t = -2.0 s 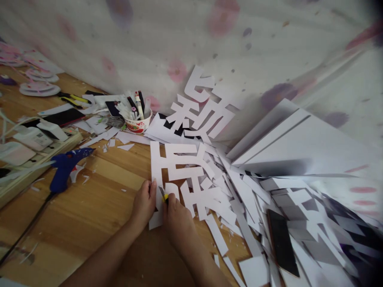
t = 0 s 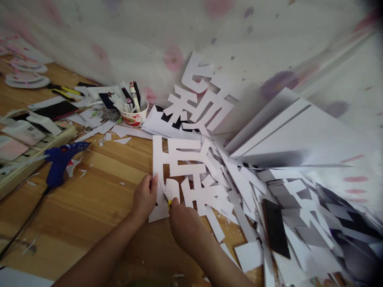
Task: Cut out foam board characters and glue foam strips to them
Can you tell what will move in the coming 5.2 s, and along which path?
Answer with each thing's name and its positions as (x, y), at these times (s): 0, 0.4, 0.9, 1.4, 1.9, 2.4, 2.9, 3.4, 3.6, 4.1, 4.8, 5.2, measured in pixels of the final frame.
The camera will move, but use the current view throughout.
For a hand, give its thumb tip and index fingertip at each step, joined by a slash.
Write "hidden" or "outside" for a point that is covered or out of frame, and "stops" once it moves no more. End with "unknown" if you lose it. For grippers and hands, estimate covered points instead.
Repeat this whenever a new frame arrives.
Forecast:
white foam board character cutout: (183, 173) (183, 173) (182, 173) (176, 165) (178, 165) (179, 166) (178, 165) (175, 163) stops
yellow and black utility knife: (172, 208) (174, 211) (176, 214) (178, 210) (167, 193) (166, 191) (167, 196) (199, 203) (200, 204) (199, 205) stops
left hand: (157, 177)/(154, 186) (157, 177)/(154, 186) (156, 176)/(154, 186) (153, 173)/(150, 183) (153, 174)/(152, 183) (154, 175)/(153, 184) (153, 174)/(152, 182) (154, 172)/(151, 172) (153, 172)/(150, 172) (160, 175)/(155, 173) stops
right hand: (178, 218)/(173, 215) (181, 223)/(176, 221) (183, 224)/(177, 223) (178, 211)/(177, 213) (165, 194)/(166, 194) (167, 194)/(167, 194) (168, 201)/(167, 200) (197, 197)/(197, 193) (197, 197)/(198, 192) (171, 180)/(171, 170) (167, 179)/(166, 170) (167, 178)/(165, 174)

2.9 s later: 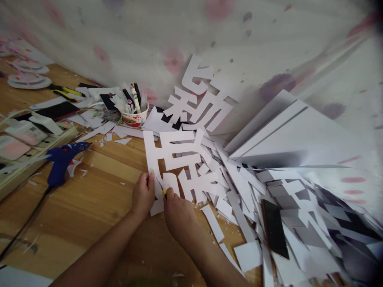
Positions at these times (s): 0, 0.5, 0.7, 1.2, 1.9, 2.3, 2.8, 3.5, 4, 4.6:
yellow and black utility knife: (166, 196) (199, 204) (199, 204) (198, 214) (196, 229) stops
left hand: (153, 174)/(152, 183) (154, 172)/(151, 173) (153, 173)/(150, 172) (159, 175)/(155, 174) (163, 178)/(155, 174) (163, 177)/(156, 175) (164, 182)/(156, 175) (163, 183)/(154, 174) (154, 186)/(153, 171) (157, 184)/(151, 165)
right hand: (168, 201)/(166, 200) (197, 197)/(196, 193) (197, 197)/(197, 193) (170, 181)/(171, 171) (166, 179)/(166, 170) (167, 179)/(164, 174) (166, 179)/(161, 176) (169, 184)/(160, 176) (167, 188)/(158, 178) (198, 220)/(196, 219)

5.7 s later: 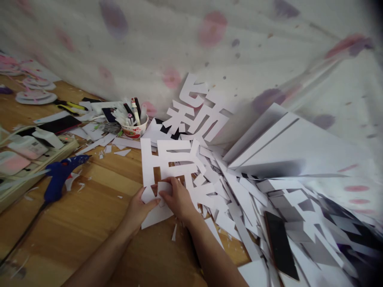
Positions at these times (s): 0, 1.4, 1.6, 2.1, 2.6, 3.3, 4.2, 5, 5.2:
white foam board character cutout: (177, 174) (144, 197) (142, 196) (140, 200) (139, 201) (137, 202) (136, 202) (138, 201) (141, 200)
left hand: (162, 196)/(156, 185) (169, 203)/(170, 188) (169, 206)/(169, 186) (170, 206)/(171, 192) (171, 205)/(172, 194) (171, 205)/(174, 201) (170, 204)/(173, 199) (176, 193)/(174, 198) (177, 191)/(176, 190)
right hand: (162, 193)/(164, 183) (181, 201)/(179, 193) (177, 202)/(176, 189) (175, 204)/(175, 191) (178, 204)/(175, 190) (177, 205)/(173, 189) unknown

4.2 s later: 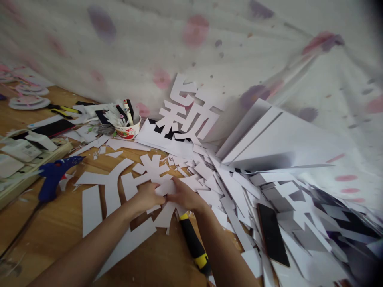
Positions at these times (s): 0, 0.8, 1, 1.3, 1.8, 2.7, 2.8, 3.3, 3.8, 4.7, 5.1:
white foam board character cutout: (129, 199) (131, 197) (133, 196) (136, 191) (139, 179) (152, 196) (152, 196) (153, 198) stops
yellow and black utility knife: (193, 241) (193, 241) (193, 241) (193, 241) (186, 226) (195, 185) (194, 186) (198, 185) (198, 185) (197, 187) (198, 189)
left hand: (163, 200)/(166, 195) (168, 188)/(166, 194) (168, 186)/(169, 186) (168, 180)/(164, 183) (158, 152)/(156, 162) (176, 155)/(177, 165) (176, 156)/(178, 166) (177, 160)/(180, 168) (178, 162)/(179, 171) (177, 163)/(178, 170) (176, 161)/(176, 170)

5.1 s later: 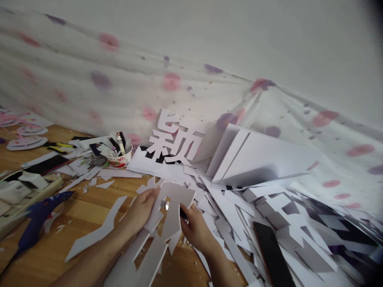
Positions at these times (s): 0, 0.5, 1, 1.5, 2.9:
white foam board character cutout: (141, 231) (145, 224) stops
yellow and black utility knife: (183, 214) (173, 222) (166, 225) (166, 227) (180, 224)
left hand: (162, 187)/(164, 195) (159, 186)/(157, 201) (158, 190)/(155, 206) (159, 191)/(156, 206) (158, 196)/(155, 204)
right hand: (177, 216)/(171, 200) (180, 221)/(167, 226) (173, 222)/(167, 231) (173, 224)/(164, 229) (181, 226)/(173, 227)

